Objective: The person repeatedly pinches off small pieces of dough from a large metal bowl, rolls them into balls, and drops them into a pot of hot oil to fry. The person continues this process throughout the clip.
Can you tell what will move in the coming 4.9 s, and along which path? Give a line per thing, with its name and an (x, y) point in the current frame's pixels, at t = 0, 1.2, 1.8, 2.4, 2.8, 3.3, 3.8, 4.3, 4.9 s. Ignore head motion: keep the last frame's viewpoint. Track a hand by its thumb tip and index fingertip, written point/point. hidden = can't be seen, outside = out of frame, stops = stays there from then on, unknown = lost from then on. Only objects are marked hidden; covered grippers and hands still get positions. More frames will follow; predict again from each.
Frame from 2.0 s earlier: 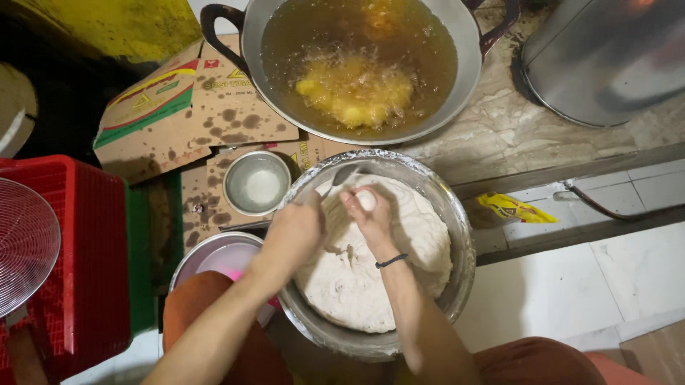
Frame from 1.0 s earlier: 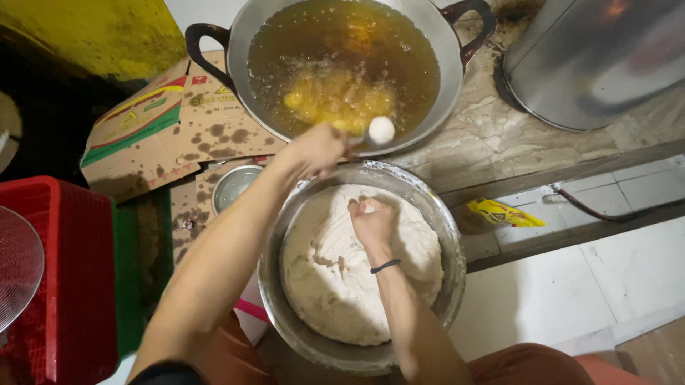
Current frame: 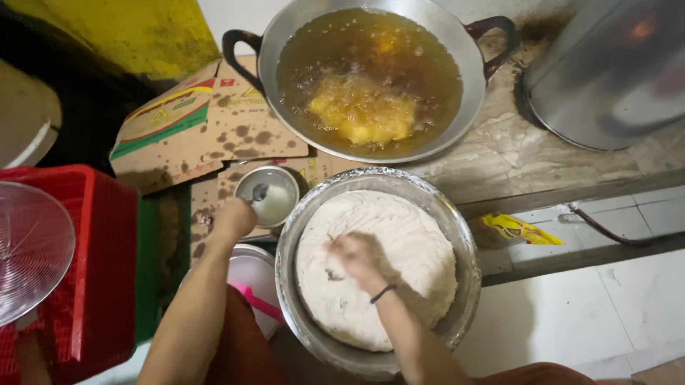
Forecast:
metal spoon: (257, 196) (270, 181) (359, 208) (360, 210) (319, 120) (269, 136) (260, 197) (267, 194) (317, 183)
dough ball: hidden (372, 215) (374, 209) (376, 208) (329, 118) (337, 129) stops
dough ball: hidden hidden hidden hidden hidden hidden (369, 229) (374, 211) (372, 213)
left hand: (246, 210)/(243, 216) (258, 200)/(258, 204) (341, 233)/(339, 230) (332, 215)/(338, 225) (311, 137)/(305, 140) (247, 165)/(253, 170) (249, 207)/(250, 215) (254, 209)/(252, 215) (299, 213)/(299, 214)
right hand: (324, 254)/(329, 255) (348, 208)/(357, 205) (360, 211)/(366, 213) (359, 209)/(367, 210) (357, 211)/(365, 223) (326, 263)/(343, 256) (375, 205)/(369, 209) (351, 204)/(362, 194) (350, 208)/(359, 207)

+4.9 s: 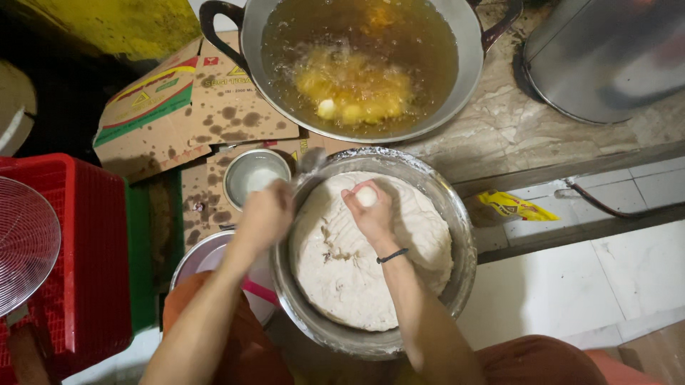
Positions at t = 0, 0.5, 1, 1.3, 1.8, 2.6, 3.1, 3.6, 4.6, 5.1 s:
metal spoon: (307, 166) (353, 192) (352, 193) (298, 82) (282, 71) (256, 183) (259, 179) (311, 165) (350, 193) (287, 51)
dough ball: (366, 196) (369, 191) (373, 189) (312, 67) hidden hidden hidden hidden hidden hidden
dough ball: hidden hidden hidden hidden hidden (364, 200) (363, 196) (362, 196) (367, 189) (296, 53)
left hand: (289, 198)/(291, 199) (333, 217)/(331, 215) (324, 196)/(330, 207) (289, 96)/(291, 105) (269, 106)/(265, 104) (245, 196)/(243, 201) (248, 194)/(246, 198) (293, 199)/(294, 200) (323, 199)/(329, 212) (285, 72)/(280, 68)
right hand: (343, 191)/(353, 190) (349, 190)/(360, 194) (354, 190)/(368, 188) (359, 188)/(364, 200) (339, 210)/(355, 184) (349, 192)/(355, 190) (341, 193)/(348, 188) (338, 193)/(346, 192) (353, 196)/(363, 193) (352, 203)/(375, 183)

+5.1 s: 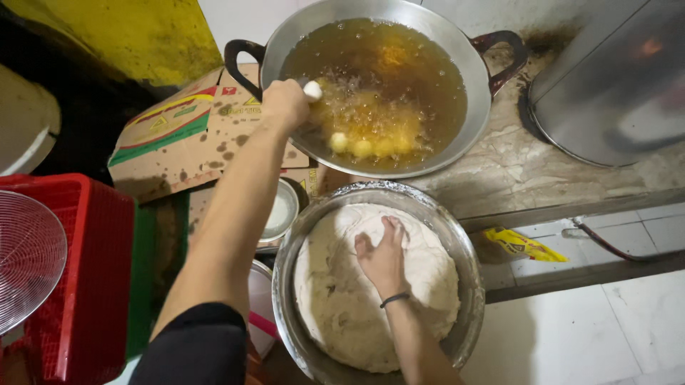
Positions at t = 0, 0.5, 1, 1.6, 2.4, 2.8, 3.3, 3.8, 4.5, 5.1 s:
metal spoon: (304, 89) (252, 151) (264, 209) (270, 202) (363, 219) (364, 229) (373, 110) (360, 82) (253, 198) (260, 212)
dough ball: hidden hidden (366, 245) (378, 228) (376, 226) (377, 227) (387, 102) hidden hidden hidden
dough ball: hidden hidden hidden hidden hidden hidden hidden hidden (363, 248) (375, 232)
left hand: (301, 109)/(296, 104) (232, 182)/(238, 196) (254, 220)/(249, 225) (257, 219)/(254, 223) (336, 251)/(337, 244) (340, 251)/(340, 248) (357, 120)/(358, 130) (333, 105)/(340, 102) (243, 215)/(243, 217) (247, 223)/(245, 230)
right hand: (360, 238)/(383, 219) (325, 272)/(336, 264) (364, 228)/(364, 230) (353, 223)/(364, 221) (356, 222)/(362, 219) (363, 229)/(368, 227) (373, 225)/(376, 235) (330, 260)/(340, 242) (368, 230)/(364, 228) (349, 224)/(357, 217)

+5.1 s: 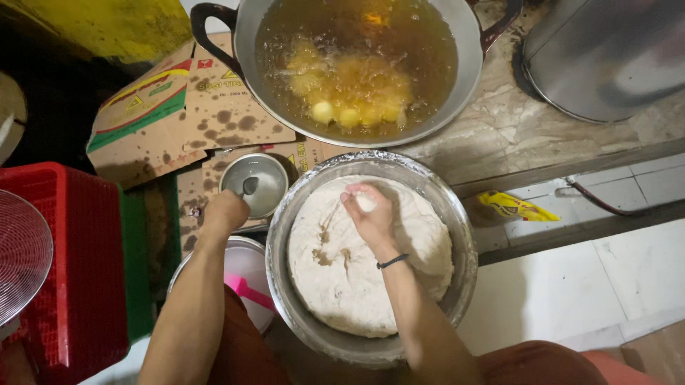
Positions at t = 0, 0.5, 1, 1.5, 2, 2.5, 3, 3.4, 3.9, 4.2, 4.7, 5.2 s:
metal spoon: (248, 188) (266, 170) (353, 192) (355, 201) (316, 52) (265, 68) (244, 179) (248, 179) (274, 157) (357, 194) (370, 193) (406, 85)
dough ball: (365, 201) (362, 201) (365, 195) (371, 195) (325, 47) hidden hidden hidden hidden hidden hidden hidden
dough ball: hidden hidden hidden hidden hidden hidden (360, 220) (364, 202) (369, 200) (371, 197) (388, 190) (412, 97)
left hand: (236, 201)/(234, 208) (259, 208)/(258, 205) (332, 227)/(330, 220) (326, 206)/(330, 217) (316, 65)/(307, 70) (242, 111)/(254, 116) (232, 195)/(230, 205) (238, 188)/(232, 201) (257, 203)/(257, 203) (333, 229)/(332, 221) (342, 201)/(343, 209) (395, 106)/(393, 111)
right hand: (338, 195)/(346, 187) (338, 194)/(346, 193) (334, 195)/(350, 196) (351, 200)/(364, 197) (358, 200)/(366, 208) (307, 258)/(322, 258) (371, 198)/(356, 211) (337, 200)/(352, 194) (346, 190)/(348, 193) (348, 194)/(357, 196) (366, 192)/(373, 197) (387, 218)/(389, 207)

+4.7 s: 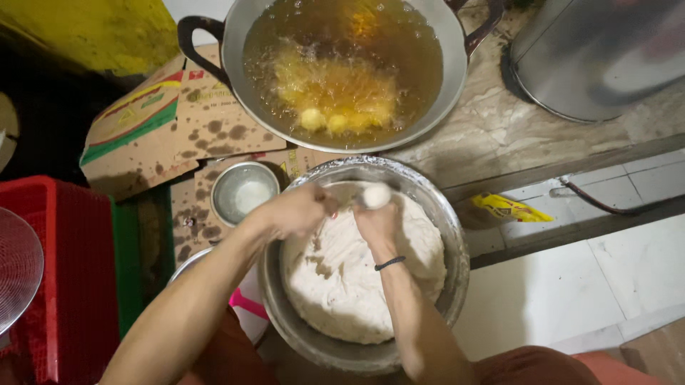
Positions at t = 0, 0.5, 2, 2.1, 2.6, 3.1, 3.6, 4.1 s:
metal spoon: (358, 200) (392, 92) (244, 185) (245, 178) (334, 190) (341, 211) (280, 110) (252, 98)
dough ball: (376, 196) (398, 103) stops
dough ball: hidden hidden (356, 206) (358, 206) (353, 206) (354, 205) (292, 100) (285, 106)
left hand: (330, 208)/(332, 217) (382, 113)/(380, 118) (231, 203)/(232, 210) (231, 201)/(233, 205) (311, 226)/(312, 221) (317, 232)/(318, 229) (266, 129)/(268, 138) (231, 138)/(238, 144)
right hand: (356, 199)/(363, 203) (378, 224)/(380, 213) (327, 206)/(344, 197) (333, 197)/(337, 197) (331, 204)/(341, 195) (339, 211)/(347, 207) (342, 207)/(349, 217) (293, 268)/(300, 248)

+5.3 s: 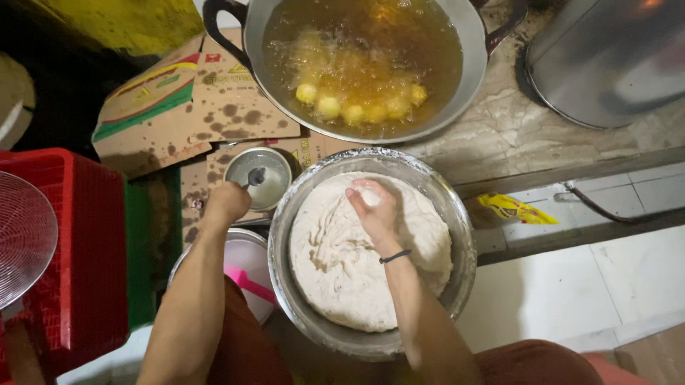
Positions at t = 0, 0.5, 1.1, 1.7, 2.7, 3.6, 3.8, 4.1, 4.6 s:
metal spoon: (255, 179) (262, 158) (357, 193) (331, 129) (237, 167) (258, 170) (268, 161) (337, 183) (359, 196)
dough ball: (369, 197) (368, 199) (367, 194) (350, 118) (301, 71) stops
dough ball: hidden hidden hidden hidden (358, 226) (369, 199) stops
left hand: (242, 188)/(240, 197) (245, 183)/(246, 187) (334, 218)/(334, 213) (304, 165)/(308, 169) (224, 190)/(228, 194) (244, 191)/(243, 194) (252, 187)/(252, 191) (317, 212)/(318, 209) (336, 223)/(335, 218)
right hand: (346, 191)/(355, 183) (344, 196)/(353, 195) (341, 196)/(354, 196) (358, 193)/(365, 203) (377, 200)/(354, 215) (343, 197)/(358, 190) (348, 191)/(353, 188) (340, 199)/(355, 195) (354, 197)/(360, 201)

